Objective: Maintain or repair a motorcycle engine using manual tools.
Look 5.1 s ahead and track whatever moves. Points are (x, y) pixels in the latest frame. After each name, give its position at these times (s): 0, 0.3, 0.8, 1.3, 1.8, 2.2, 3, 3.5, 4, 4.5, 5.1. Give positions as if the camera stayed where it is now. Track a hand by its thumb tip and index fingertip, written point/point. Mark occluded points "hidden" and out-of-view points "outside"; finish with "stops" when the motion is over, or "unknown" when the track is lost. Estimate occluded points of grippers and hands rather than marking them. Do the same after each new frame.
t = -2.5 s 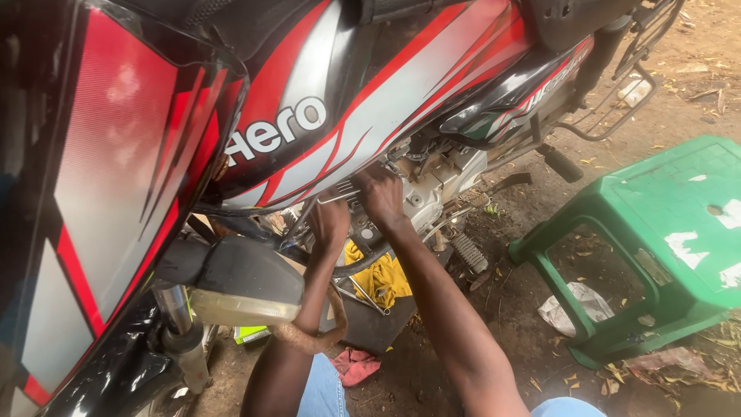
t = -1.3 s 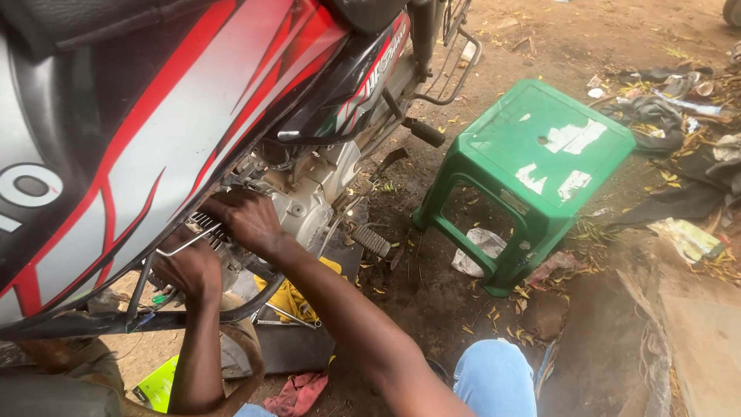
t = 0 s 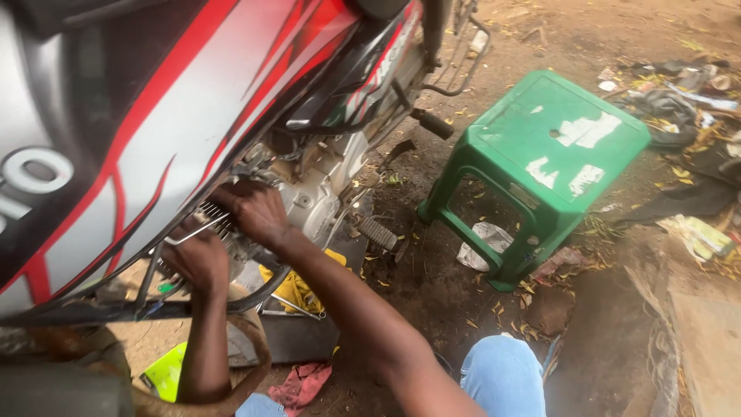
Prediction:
left hand: (191, 217)/(189, 224) (195, 219)/(187, 223) (201, 227)/(209, 234) (198, 225)/(204, 231) (197, 227)/(200, 228) (192, 224)/(200, 230) (192, 224)/(184, 224) (188, 226)/(183, 226) (183, 226)/(176, 223) (186, 227)/(183, 228) (180, 227)/(180, 232)
right hand: (227, 208)/(207, 188) (235, 207)/(211, 189) (229, 207)/(218, 204) (227, 207)/(219, 205) (225, 210)/(214, 209) stops

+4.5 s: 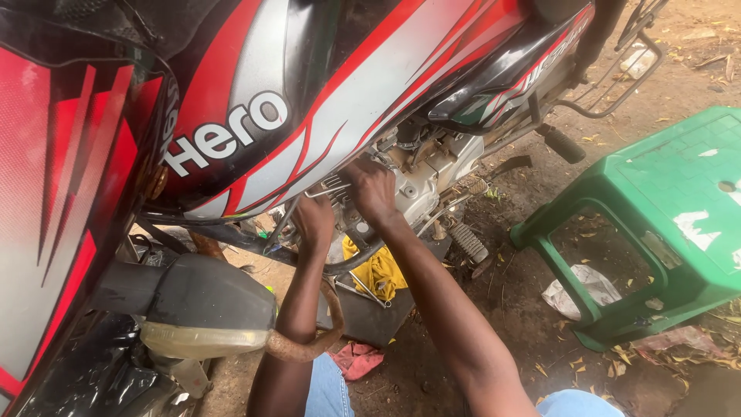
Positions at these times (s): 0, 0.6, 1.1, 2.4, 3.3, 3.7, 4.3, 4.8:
silver ring spanner: (330, 190) (332, 193) (321, 186) (335, 187) (344, 184) (345, 189) (401, 246) (441, 307)
left hand: (316, 183)/(313, 183) (314, 182)/(311, 186) (312, 181)/(307, 184) (324, 177)/(317, 170) (332, 223)/(333, 213) (338, 286)/(343, 281) (384, 416)/(383, 405) (401, 333)/(403, 335)
right hand: (355, 176)/(344, 172) (354, 179)/(342, 173) (346, 175)/(337, 157) (362, 181)/(343, 168) (353, 182)/(350, 160) (358, 181)/(351, 167) (405, 221)/(394, 209) (453, 295)/(442, 292)

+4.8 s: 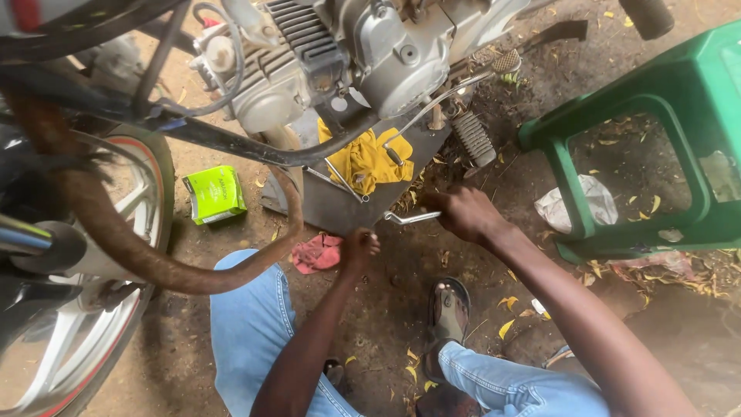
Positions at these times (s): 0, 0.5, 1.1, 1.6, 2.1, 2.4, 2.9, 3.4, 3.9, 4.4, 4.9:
silver ring spanner: (417, 218) (426, 249) (436, 272) (440, 270) (454, 275) (448, 272) (474, 285) (504, 263) (665, 237) outside outside
yellow cloth: (366, 160) (366, 160) (411, 169) (409, 165) (436, 223) stops
left hand: (371, 231)/(373, 233) (330, 216)/(329, 216) (372, 190)/(373, 180) (381, 194)/(383, 182) (365, 182)/(367, 183) (322, 155)/(309, 153) (322, 155)/(317, 147) (321, 163)/(315, 160) (382, 199)/(378, 196) (397, 246)/(402, 224) (216, 269)/(144, 241)
right hand: (433, 206)/(421, 201) (448, 246)/(454, 248) (460, 271)/(460, 272) (462, 273)/(460, 270) (474, 277)/(477, 278) (473, 273)/(474, 274) (497, 291)/(506, 290) (526, 277)/(531, 273) outside outside outside

